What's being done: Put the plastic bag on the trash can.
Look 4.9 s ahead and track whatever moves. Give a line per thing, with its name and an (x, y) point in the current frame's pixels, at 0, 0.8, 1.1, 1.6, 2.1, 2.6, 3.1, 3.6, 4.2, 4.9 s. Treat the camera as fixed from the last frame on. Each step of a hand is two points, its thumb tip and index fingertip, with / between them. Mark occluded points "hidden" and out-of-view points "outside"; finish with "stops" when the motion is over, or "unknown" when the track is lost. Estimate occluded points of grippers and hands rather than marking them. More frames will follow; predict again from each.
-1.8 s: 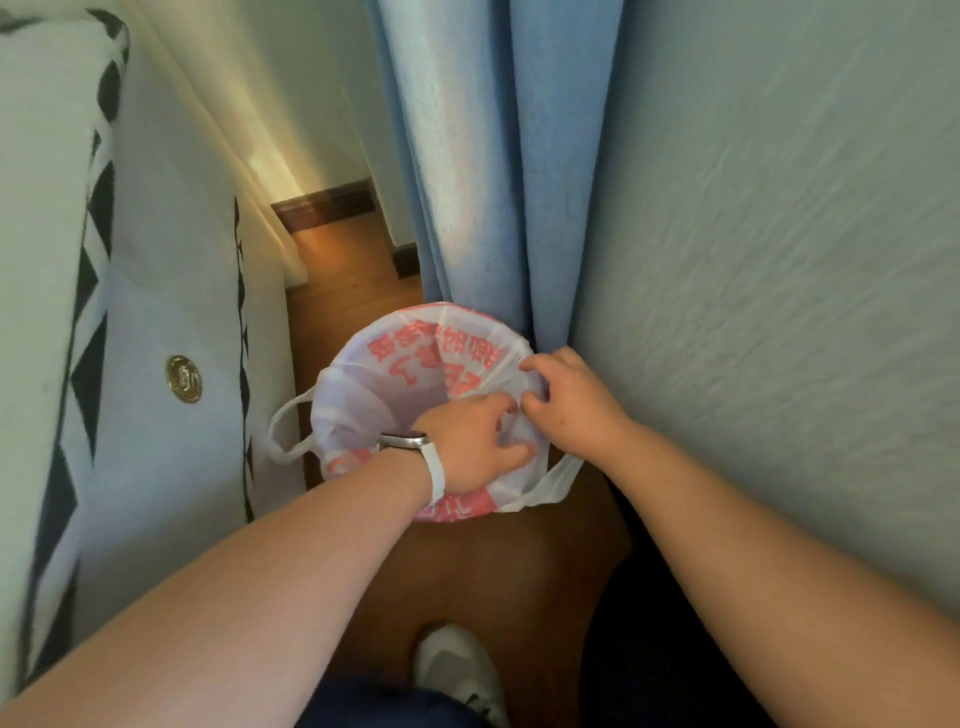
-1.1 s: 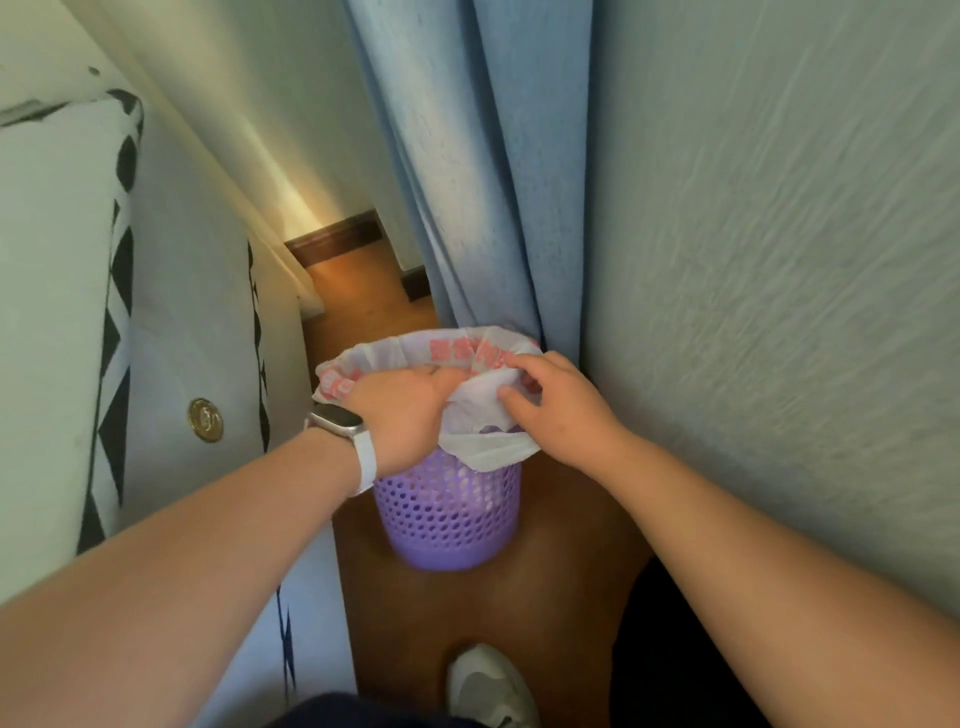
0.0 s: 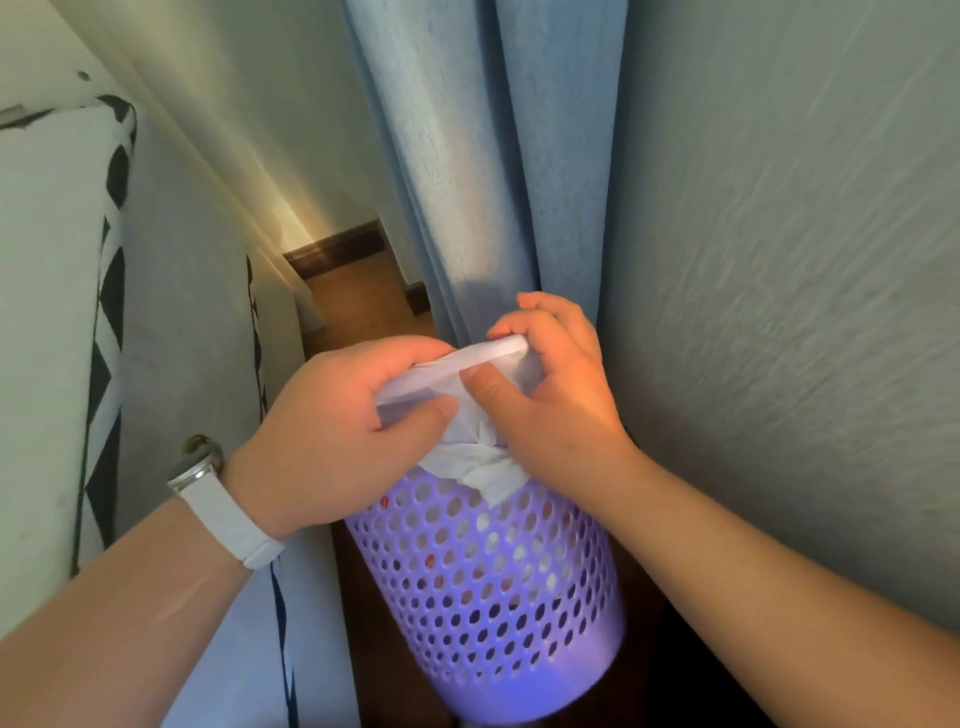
purple perforated trash can: (492, 552) (485, 528) (478, 497) (461, 517) (494, 503) (447, 521) (445, 507) (462, 495) (445, 498) (448, 514)
white plastic bag with red print: (466, 411) (459, 374) (467, 347) (468, 364) (478, 361) (452, 376) (440, 358) (471, 328) (457, 316) (465, 341)
left hand: (451, 391)/(469, 358) (407, 345)/(422, 343) (462, 360)/(459, 323) (419, 342)/(443, 325) (405, 337)/(430, 302) (438, 323)/(436, 325) (408, 316)/(408, 327) (458, 339)/(451, 305) (415, 315)/(401, 323) (448, 337)/(436, 341)
right hand: (466, 374)/(481, 344) (531, 317)/(538, 301) (492, 340)/(510, 313) (502, 335)/(511, 292) (545, 308)/(548, 301) (470, 332)/(481, 314) (503, 330)/(510, 297) (507, 323)/(519, 309) (517, 321)/(514, 290) (481, 351)/(475, 322)

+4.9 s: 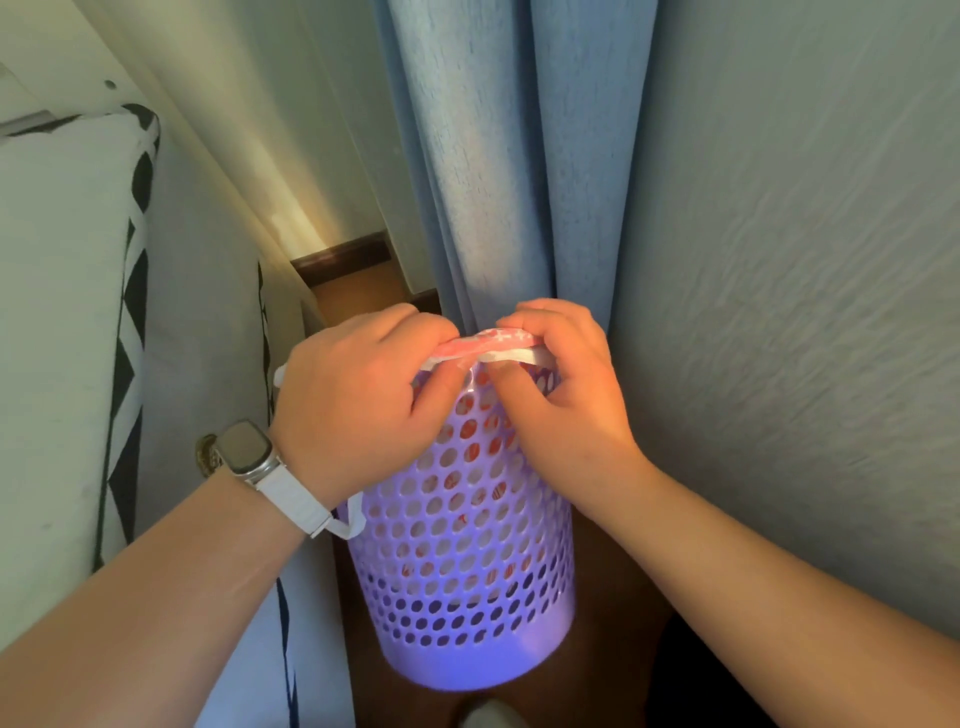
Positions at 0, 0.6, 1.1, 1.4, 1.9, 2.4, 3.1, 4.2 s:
purple perforated trash can: (461, 513) (479, 511) (470, 493) (482, 493) (443, 495) (473, 490) (456, 497) (459, 486)
white plastic bag with red print: (480, 347) (497, 339) (490, 325) (493, 322) (474, 327) (497, 321) (483, 338) (484, 331)
left hand: (464, 342)/(451, 347) (472, 346)/(471, 331) (428, 327)/(438, 331) (427, 326)/(438, 321) (442, 322)/(441, 317) (425, 316)/(428, 321) (444, 316)/(443, 323) (441, 320)/(432, 327)
right hand: (495, 357)/(490, 329) (509, 341)/(515, 333) (540, 326)/(534, 295) (557, 319)/(548, 311) (486, 338)/(487, 314) (540, 323)/(545, 295) (509, 331)/(520, 301) (506, 329)/(509, 304)

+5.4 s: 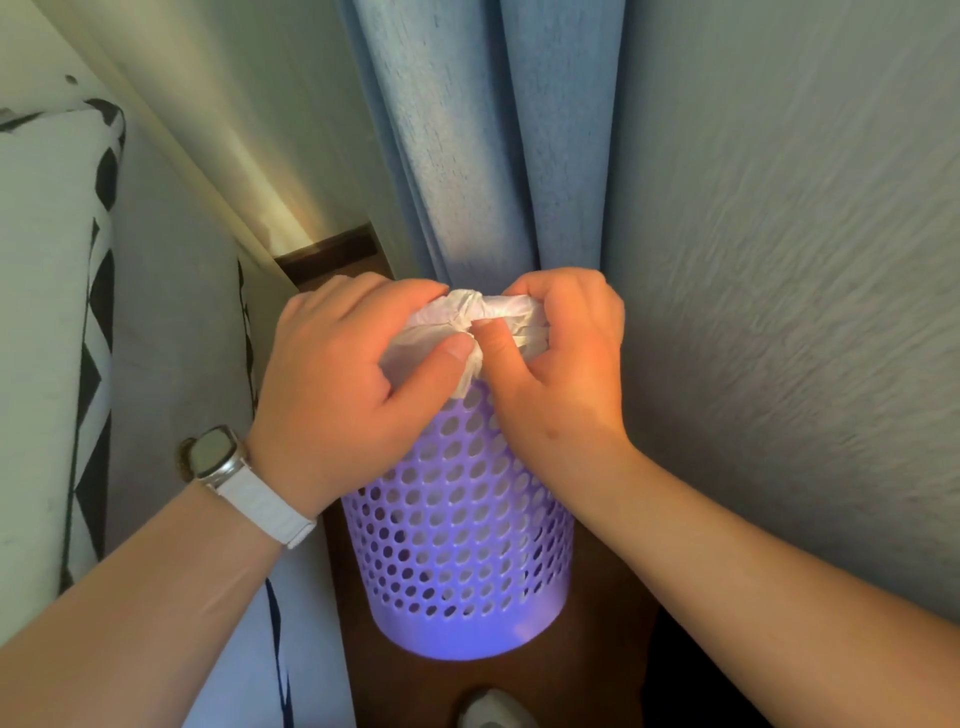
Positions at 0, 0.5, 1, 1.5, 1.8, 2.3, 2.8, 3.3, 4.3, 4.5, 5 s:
purple perforated trash can: (459, 492) (445, 486) (459, 485) (462, 489) (448, 496) (454, 498) (465, 525) (491, 518) (466, 510) (476, 511) (505, 495)
white plastic bag with red print: (462, 321) (454, 326) (463, 316) (475, 324) (461, 339) (469, 369) (476, 405) (490, 405) (477, 388) (486, 384) (495, 369)
left hand: (459, 328)/(446, 295) (402, 310)/(387, 320) (391, 302)/(382, 317) (460, 338)/(452, 299) (434, 323)/(416, 335) (430, 352)/(421, 363) (466, 398)/(460, 403) (459, 396)/(450, 412) (453, 384)/(451, 385) (449, 377)/(446, 384) (479, 383)/(477, 347)
right hand: (483, 310)/(499, 299) (496, 311)/(498, 282) (531, 296)/(542, 286) (487, 320)/(501, 303) (480, 326)/(486, 317) (511, 353)/(506, 352) (497, 389)/(498, 385) (524, 382)/(521, 375) (502, 378)/(500, 371) (519, 373)/(514, 348) (532, 349)/(539, 344)

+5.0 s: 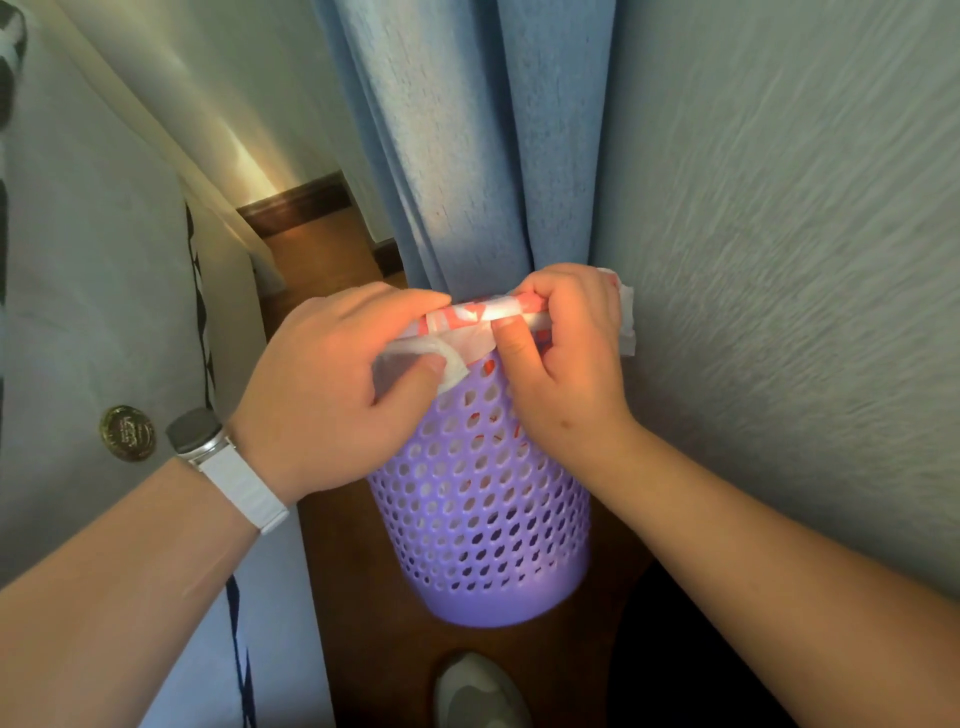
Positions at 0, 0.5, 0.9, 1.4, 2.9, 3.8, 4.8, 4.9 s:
purple perforated trash can: (475, 468) (439, 472) (456, 488) (436, 496) (464, 471) (466, 475) (459, 486) (468, 484)
white plastic bag with red print: (465, 327) (450, 322) (461, 343) (459, 353) (477, 328) stops
left hand: (444, 343)/(445, 302) (420, 323)/(410, 326) (426, 348)/(416, 360) (448, 377)/(440, 356) (431, 361)/(427, 357) (433, 356)/(442, 350) (429, 334)/(414, 353) (420, 329)/(406, 352)
right hand: (509, 305)/(516, 299) (475, 324)/(489, 293) (508, 334)/(513, 333) (468, 363)/(481, 355) (512, 328)/(509, 308) (491, 334)/(500, 301) (472, 340)/(487, 298) (487, 335)/(500, 288)

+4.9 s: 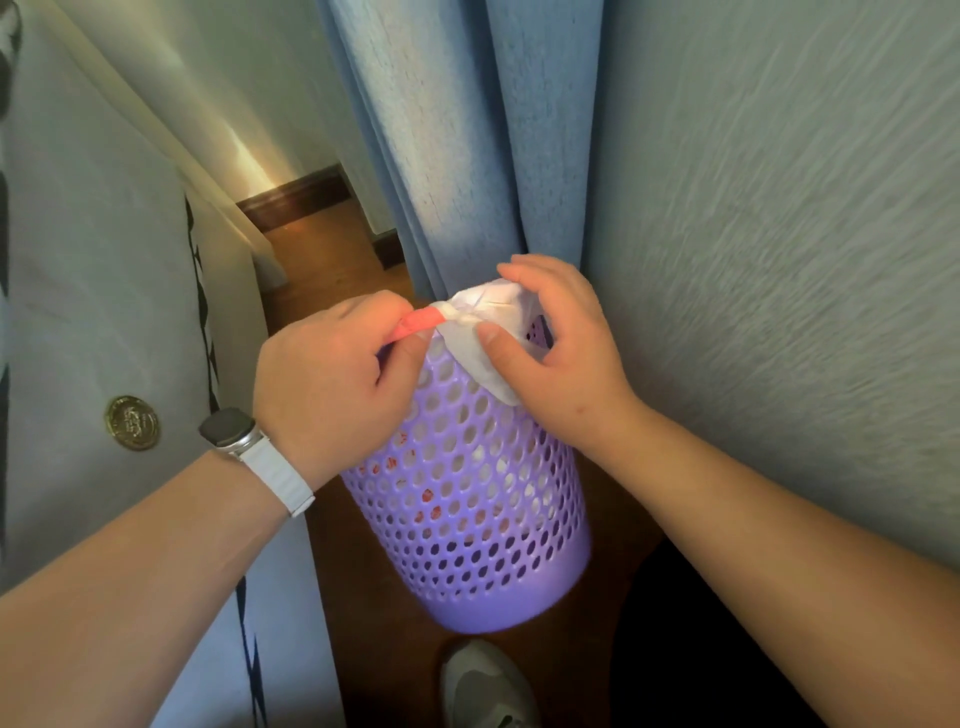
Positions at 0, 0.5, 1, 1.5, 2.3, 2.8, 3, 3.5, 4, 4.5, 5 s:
purple perforated trash can: (470, 468) (474, 457) (459, 480) (480, 476) (450, 457) (489, 448) (480, 451) (463, 457) (484, 457) (450, 458) (485, 471)
white plastic bag with red print: (474, 317) (474, 318) (472, 326) (481, 328) (469, 325) (481, 323) (479, 315) (472, 317) (477, 320) (464, 318) (479, 337)
left hand: (420, 314)/(407, 337) (463, 338)/(442, 317) (425, 317)/(397, 346) (439, 325)/(400, 355) (422, 322)/(415, 324) (441, 326)/(431, 319) (474, 330)/(453, 294) (414, 305)/(404, 321) (444, 326)/(430, 318) (423, 317)/(404, 324) (457, 336)/(430, 320)
right hand: (487, 319)/(500, 273) (489, 318)/(508, 301) (494, 311)/(517, 262) (507, 314)/(522, 303) (499, 302)/(507, 266) (512, 302)/(524, 284) (491, 309)/(510, 289) (513, 297)/(521, 257) (521, 304)/(530, 285) (501, 307)/(504, 273) (524, 305)/(527, 295)

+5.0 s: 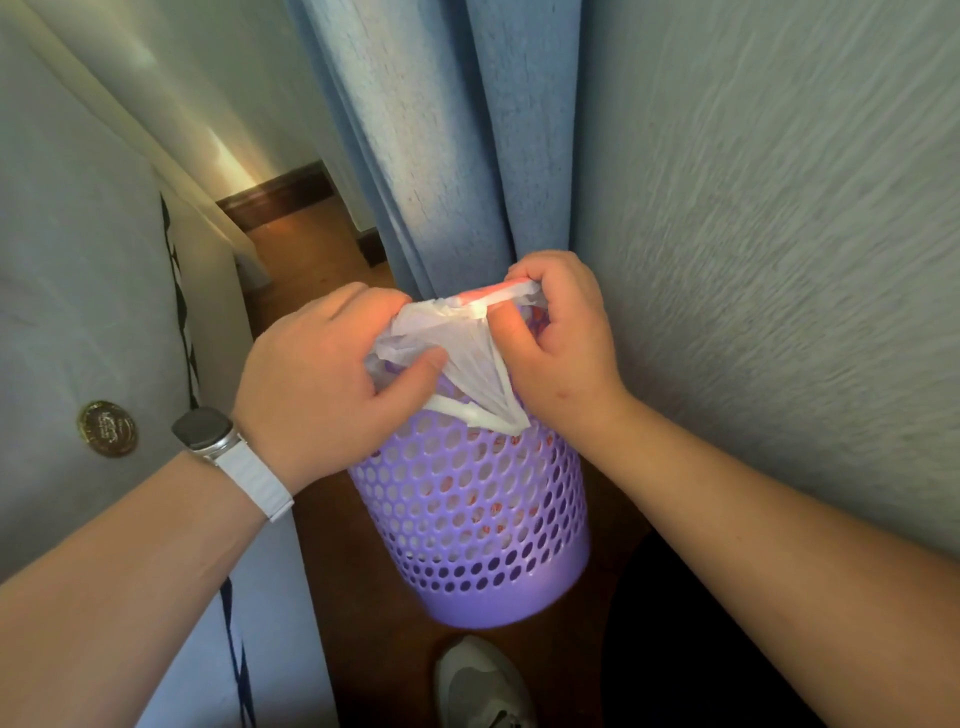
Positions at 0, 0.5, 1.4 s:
purple perforated trash can: (471, 468) (450, 429) (399, 392)
white plastic bag with red print: (462, 333) (429, 334) (397, 386)
left hand: (438, 333)/(412, 318) (404, 390)/(382, 384) (431, 490)/(424, 483)
right hand: (507, 300)/(510, 290) (473, 353)/(469, 336) (491, 454)/(492, 443)

